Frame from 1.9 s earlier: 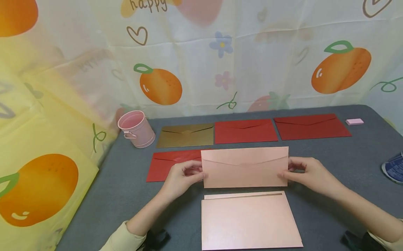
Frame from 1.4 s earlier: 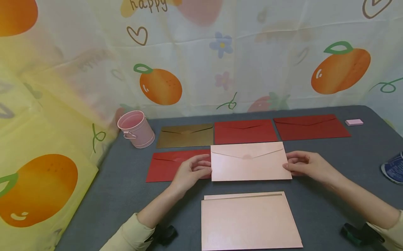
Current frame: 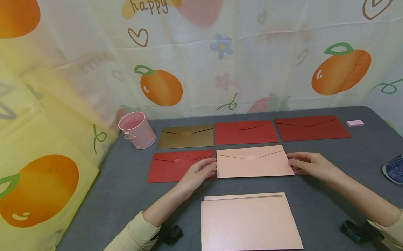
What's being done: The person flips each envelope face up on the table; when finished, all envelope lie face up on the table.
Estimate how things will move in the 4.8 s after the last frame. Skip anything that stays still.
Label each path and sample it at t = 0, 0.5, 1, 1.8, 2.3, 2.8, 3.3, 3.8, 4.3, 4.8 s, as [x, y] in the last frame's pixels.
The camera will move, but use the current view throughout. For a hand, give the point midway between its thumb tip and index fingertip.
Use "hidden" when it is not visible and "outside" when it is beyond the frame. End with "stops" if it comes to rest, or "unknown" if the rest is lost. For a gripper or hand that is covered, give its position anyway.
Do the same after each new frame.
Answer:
pink envelope: [249, 223] [249, 223] [249, 223] [249, 223] [249, 223] [249, 214] [251, 197] [247, 191] [246, 194] [253, 182]
left hand: [213, 162] [210, 163] [210, 172] [224, 228] [221, 232] [216, 221] [207, 198] [205, 197] [205, 202] [215, 188]
right hand: [283, 158] [283, 159] [275, 161] [264, 220] [266, 226] [270, 216] [272, 198] [273, 192] [277, 195] [286, 183]

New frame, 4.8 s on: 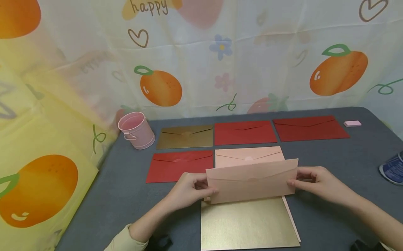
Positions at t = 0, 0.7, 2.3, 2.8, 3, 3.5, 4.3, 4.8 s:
pink envelope: [252, 181] [285, 159] [323, 157] [328, 157] stops
left hand: [214, 188] [242, 160] [284, 152] [287, 153] [287, 152] [283, 170] [234, 230] unknown
right hand: [285, 183] [314, 154] unknown

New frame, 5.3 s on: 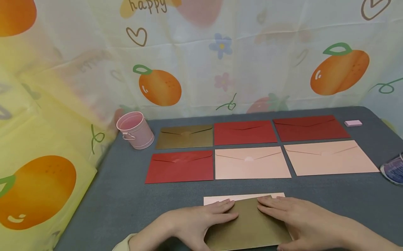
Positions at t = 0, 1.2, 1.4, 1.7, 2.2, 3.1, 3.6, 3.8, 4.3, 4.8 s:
gold envelope: [246, 224] [239, 200] [240, 198] [238, 197] [215, 195] [162, 209] stops
left hand: [225, 232] [205, 200] [204, 194] [201, 187] [182, 177] [136, 188] [133, 190] [133, 191] [151, 179] [209, 201]
right hand: [262, 225] [270, 201] [271, 198] [267, 190] [243, 182] [193, 193] [194, 190] [201, 188] [221, 185] [245, 195]

